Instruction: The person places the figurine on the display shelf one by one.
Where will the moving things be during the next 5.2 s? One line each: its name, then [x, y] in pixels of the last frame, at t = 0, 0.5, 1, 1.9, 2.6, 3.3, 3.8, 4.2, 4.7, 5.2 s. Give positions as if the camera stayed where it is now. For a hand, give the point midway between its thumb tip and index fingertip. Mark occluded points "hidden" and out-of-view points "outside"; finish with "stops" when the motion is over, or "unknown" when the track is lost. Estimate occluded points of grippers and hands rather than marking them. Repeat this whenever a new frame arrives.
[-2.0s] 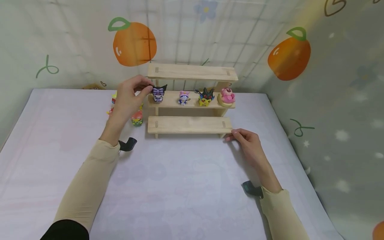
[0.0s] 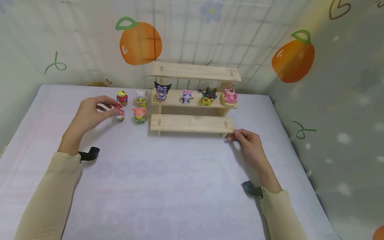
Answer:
red and white bear figurine: [119, 113] [119, 112] [118, 109] [140, 111] [154, 119] [175, 119] [204, 123] [220, 124] [229, 124] [230, 123]
left hand: [134, 108] [135, 111] [134, 108] [153, 112] [171, 120] [189, 123] [217, 126] [232, 126] [240, 125] [242, 124]

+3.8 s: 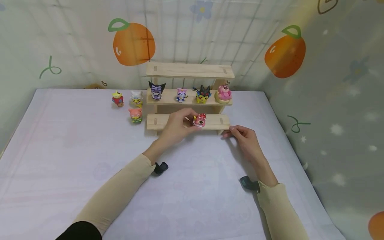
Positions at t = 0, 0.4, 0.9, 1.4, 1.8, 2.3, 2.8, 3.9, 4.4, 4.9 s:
red and white bear figurine: [199, 121] [215, 121] [224, 121] stops
left hand: [212, 123] [227, 123] [235, 121] [237, 121] [232, 120] [217, 123] [197, 120] [114, 96] [119, 96] [132, 94]

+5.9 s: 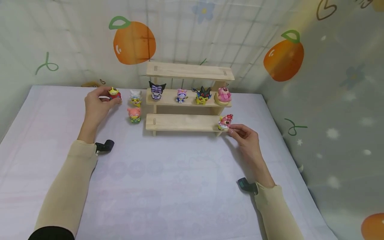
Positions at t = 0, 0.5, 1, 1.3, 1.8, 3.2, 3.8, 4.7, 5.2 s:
green alien figurine in red: [115, 95] [111, 90] [125, 91] [135, 98] [147, 106] [169, 117] [189, 118] [201, 119] [201, 118]
left hand: [132, 96] [129, 91] [143, 93] [153, 100] [164, 107] [183, 119] [202, 120] [213, 119] [209, 123]

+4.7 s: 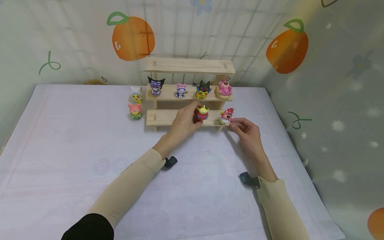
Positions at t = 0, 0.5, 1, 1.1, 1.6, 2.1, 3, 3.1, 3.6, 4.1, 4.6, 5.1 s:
pink-hooded green figurine: [135, 111] [135, 111] [135, 111] [135, 111] [135, 111] [135, 111] [135, 111] [135, 111] [129, 104] [137, 106] [147, 112] [150, 111]
left hand: [214, 115] [210, 118] [186, 117] [180, 115] [141, 100] [136, 99] [151, 111] [151, 111] [146, 104] [153, 107] [162, 111] [166, 112]

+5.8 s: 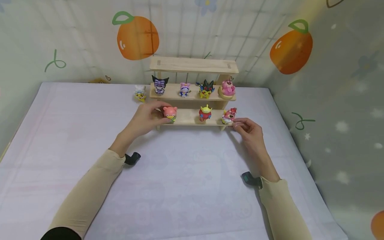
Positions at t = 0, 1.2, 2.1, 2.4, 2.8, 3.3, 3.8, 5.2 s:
pink-hooded green figurine: [170, 114] [186, 113] stops
yellow figurine with white hat: [140, 93] [140, 93] [140, 93] [140, 93] [140, 93] [140, 93] [140, 92] [135, 104]
left hand: [184, 115] [198, 115] [180, 115] [162, 107] [148, 99] [148, 96] [155, 95] [151, 105]

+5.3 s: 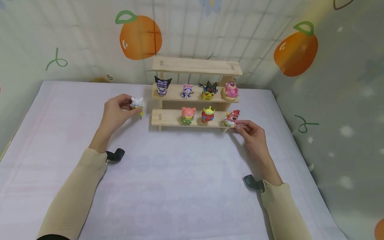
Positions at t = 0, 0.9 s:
yellow figurine with white hat: [138, 105] [154, 111]
left hand: [153, 107] [169, 112]

